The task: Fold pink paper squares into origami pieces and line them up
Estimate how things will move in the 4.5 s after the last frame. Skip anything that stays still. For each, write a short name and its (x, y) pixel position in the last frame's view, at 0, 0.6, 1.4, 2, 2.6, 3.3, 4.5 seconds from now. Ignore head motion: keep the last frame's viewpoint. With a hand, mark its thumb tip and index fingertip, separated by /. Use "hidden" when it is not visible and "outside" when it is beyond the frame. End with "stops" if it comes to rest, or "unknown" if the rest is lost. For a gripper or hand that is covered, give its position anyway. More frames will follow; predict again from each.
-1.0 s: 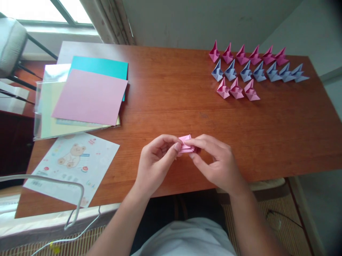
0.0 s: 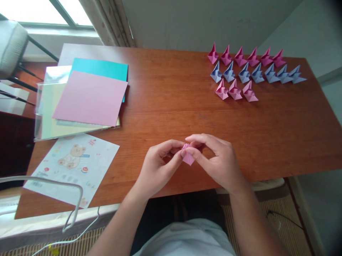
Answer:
light pink origami boat: (188, 155) (186, 153) (186, 157) (185, 153) (185, 154) (184, 149) (181, 148)
left hand: (189, 153)/(189, 151) (189, 152)/(184, 152) (189, 153)/(186, 156) (190, 153)/(187, 159) (190, 154)/(187, 157) (193, 154)/(188, 153) (193, 154)/(186, 151)
right hand: (188, 149)/(186, 143) (192, 153)/(188, 150) (191, 162)/(185, 161) (190, 160)/(185, 162) (188, 158)/(190, 160) (183, 152)/(189, 148) (183, 146)/(186, 150)

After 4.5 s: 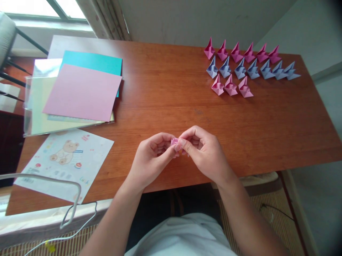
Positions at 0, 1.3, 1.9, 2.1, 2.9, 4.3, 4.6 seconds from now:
light pink origami boat: (175, 142) (178, 142) (183, 146) (182, 145) (185, 142) stops
left hand: (187, 148)/(180, 146) (183, 147)/(181, 144) (184, 153)/(182, 153) (185, 155)/(180, 156) (183, 147)/(184, 147) (183, 146)/(184, 146) (180, 144)/(183, 144)
right hand: (177, 140)/(180, 145) (180, 143)/(179, 150) (185, 150)/(184, 153) (183, 150)/(187, 156) (187, 146)/(185, 148) (190, 146)/(188, 146) (192, 144)/(189, 144)

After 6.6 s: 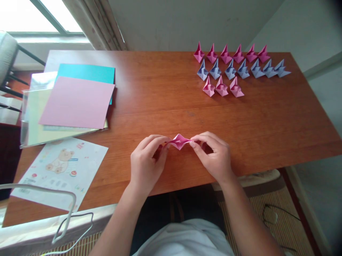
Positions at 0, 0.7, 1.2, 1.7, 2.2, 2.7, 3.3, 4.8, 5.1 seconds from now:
light pink origami boat: (180, 142) (185, 132) (252, 94) (256, 95) (255, 93) (250, 86) stops
left hand: (167, 144)/(171, 144) (157, 145)/(163, 141) (165, 149)/(173, 148) (167, 149)/(175, 148) stops
right hand: (192, 143)/(190, 144) (198, 142)/(196, 145) (265, 102)/(262, 103) (263, 108)/(261, 111) (260, 105)/(257, 106) (256, 96)/(252, 98) (248, 99)/(250, 90) (241, 92)/(243, 95) (238, 85)/(235, 77)

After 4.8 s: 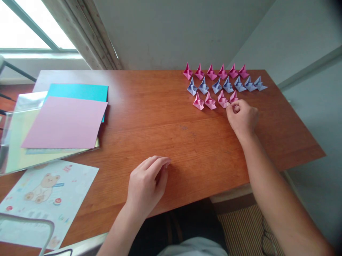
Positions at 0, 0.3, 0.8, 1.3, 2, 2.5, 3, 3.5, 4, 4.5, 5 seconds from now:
pink paper square: (66, 122) (66, 122) (66, 122) (66, 122) (66, 122) (66, 122) (58, 122) (50, 128) (61, 147) (53, 143) (88, 141)
teal paper sheets: (79, 92) (79, 92) (79, 92) (79, 92) (79, 92) (79, 92) (79, 92) (81, 101) (88, 109) stops
left hand: (163, 166)/(171, 164) (164, 166)/(171, 165) (164, 166)/(171, 165) (163, 166)/(171, 165) (165, 166)/(172, 165) (104, 138)/(93, 123) (106, 122)/(106, 108) (80, 127)/(88, 127) (96, 153)/(98, 147) (81, 149)/(81, 149) (105, 159)/(109, 154)
right hand: (229, 105)/(230, 108) (225, 100)/(222, 93) (218, 98)/(214, 92) (248, 95)/(243, 86) (220, 127)/(221, 135) (189, 147)/(196, 159) stops

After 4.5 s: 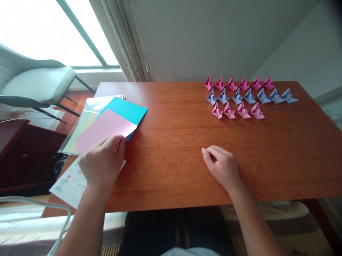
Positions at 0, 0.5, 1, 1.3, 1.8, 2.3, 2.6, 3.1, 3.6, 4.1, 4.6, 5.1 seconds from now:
pink paper square: (106, 132) (131, 132) (187, 152) (179, 149) (183, 161) (188, 158) (189, 156) (187, 158) (186, 158) (188, 156) (188, 154) (187, 158)
left hand: (120, 140)/(119, 140) (138, 149)/(140, 145) (168, 162)/(169, 157) (159, 166)/(169, 159) (167, 173)/(168, 158) (189, 185)/(195, 168) (199, 192)/(197, 167) (200, 193)/(196, 168) (200, 191)/(195, 166) (196, 185)/(194, 164) (176, 163)/(169, 135) (175, 157)/(169, 157)
right hand: (204, 150)/(210, 163) (204, 150)/(208, 162) (206, 162)/(200, 152) (205, 164)/(200, 163) (208, 167)/(204, 159) (203, 158)/(199, 148) (205, 154)/(201, 146) (209, 157)/(204, 151) (204, 158)/(204, 153) (206, 157)/(205, 155) (214, 162)/(213, 165) (207, 152)/(211, 149)

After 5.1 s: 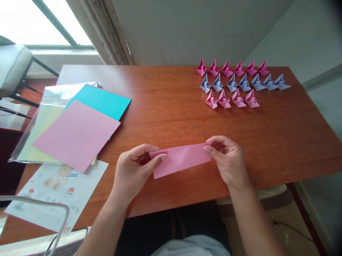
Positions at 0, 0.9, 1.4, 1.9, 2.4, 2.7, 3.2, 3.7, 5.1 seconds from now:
left hand: (168, 156)/(161, 157) (167, 155)/(166, 151) (166, 155)/(166, 152) (165, 156)/(166, 152) (164, 155)/(166, 152) (164, 155)/(165, 151) (164, 155)/(166, 151) stops

